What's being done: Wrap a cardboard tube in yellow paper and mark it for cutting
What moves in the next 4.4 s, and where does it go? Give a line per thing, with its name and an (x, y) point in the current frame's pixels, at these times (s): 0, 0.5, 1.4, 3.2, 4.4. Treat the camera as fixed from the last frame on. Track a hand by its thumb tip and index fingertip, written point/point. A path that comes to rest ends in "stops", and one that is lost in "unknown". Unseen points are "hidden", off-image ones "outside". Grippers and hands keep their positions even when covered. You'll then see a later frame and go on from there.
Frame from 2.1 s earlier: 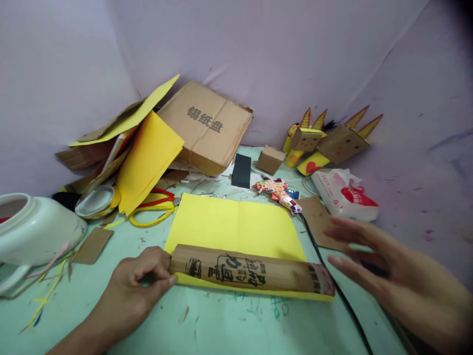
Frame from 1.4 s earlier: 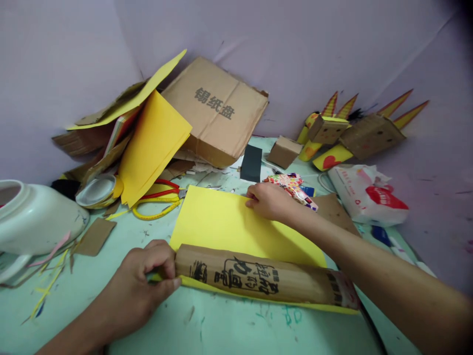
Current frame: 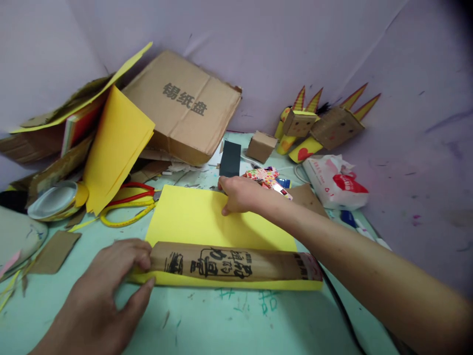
left hand: (146, 274)/(144, 269) (243, 296)/(246, 262) (250, 288)/(246, 261) (143, 279)/(138, 293) (141, 283)/(140, 273)
right hand: (225, 214)/(220, 190) (225, 213)/(221, 185) (230, 195)/(221, 192) (293, 291)/(292, 254) (213, 287)/(222, 256)

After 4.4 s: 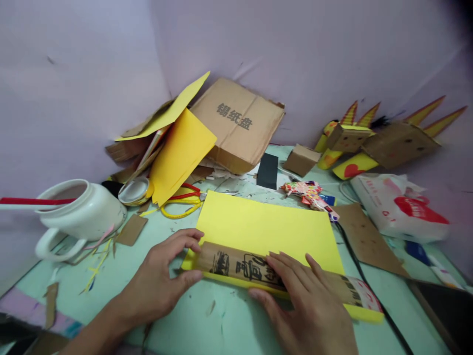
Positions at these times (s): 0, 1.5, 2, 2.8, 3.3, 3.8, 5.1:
printed brown cardboard tube: (273, 274) (276, 276) (262, 273) (269, 278) (271, 285) (271, 286) (268, 277)
yellow paper sheet: (268, 235) (269, 239) (259, 235) (270, 240) (268, 246) (268, 245) (267, 241)
left hand: (196, 266)/(195, 258) (209, 265)/(198, 273) (208, 265)/(199, 274) (315, 220)/(308, 217) (309, 216)/(301, 220) (181, 269)/(175, 261) (202, 265)/(192, 279)
right hand: (256, 287)/(266, 259) (360, 313)/(363, 289) (353, 311)/(352, 268) (303, 320)/(293, 278) (314, 322)/(300, 284) (314, 314)/(296, 286) outside

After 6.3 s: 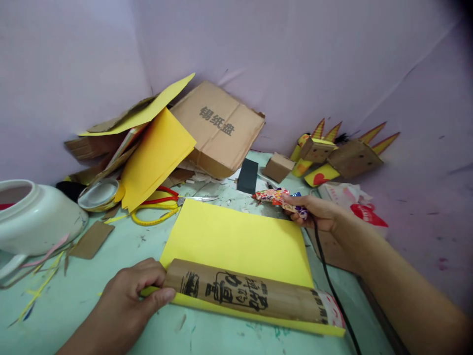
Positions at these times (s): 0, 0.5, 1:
printed brown cardboard tube: (248, 294) (246, 293) (236, 290)

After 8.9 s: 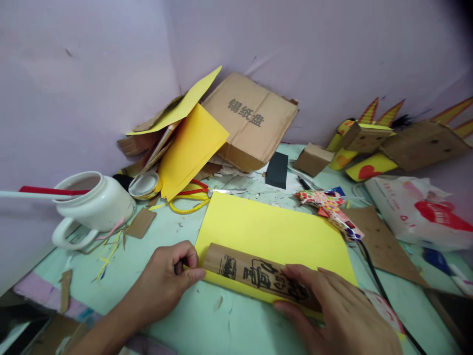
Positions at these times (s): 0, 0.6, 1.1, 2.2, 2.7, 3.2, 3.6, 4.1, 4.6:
printed brown cardboard tube: (281, 284) (292, 283) (293, 284) (307, 288) (300, 291) (300, 291) (292, 284) (290, 288) (306, 295)
yellow paper sheet: (273, 242) (276, 238) (276, 238) (286, 247) (282, 245) (282, 245) (282, 242) (279, 241) (292, 246)
left hand: (201, 268)/(190, 274) (206, 264)/(201, 279) (203, 262)/(200, 270) (185, 237)/(182, 243) (132, 203)/(136, 202) (258, 316)/(265, 312) (285, 302)/(283, 272) (284, 294)/(285, 285) (266, 301)/(280, 273)
right hand: (290, 295)/(288, 271) (305, 300)/(304, 273) (385, 331)/(392, 297) (369, 317)/(378, 293) unknown

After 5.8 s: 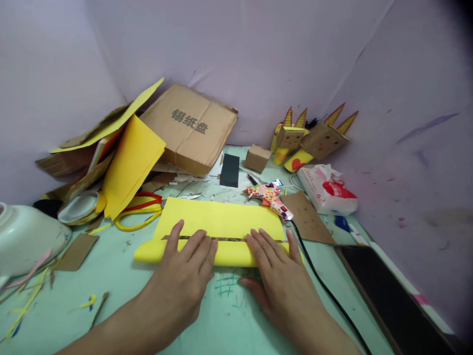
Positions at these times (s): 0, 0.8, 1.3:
printed brown cardboard tube: (225, 247) (222, 281) (214, 274)
yellow paper sheet: (222, 229) (221, 257) (215, 252)
left hand: (214, 266)/(218, 246) (210, 286)/(218, 271) (215, 293)/(217, 265)
right hand: (247, 270)/(245, 240) (262, 296)/(251, 274) (333, 307)/(350, 283)

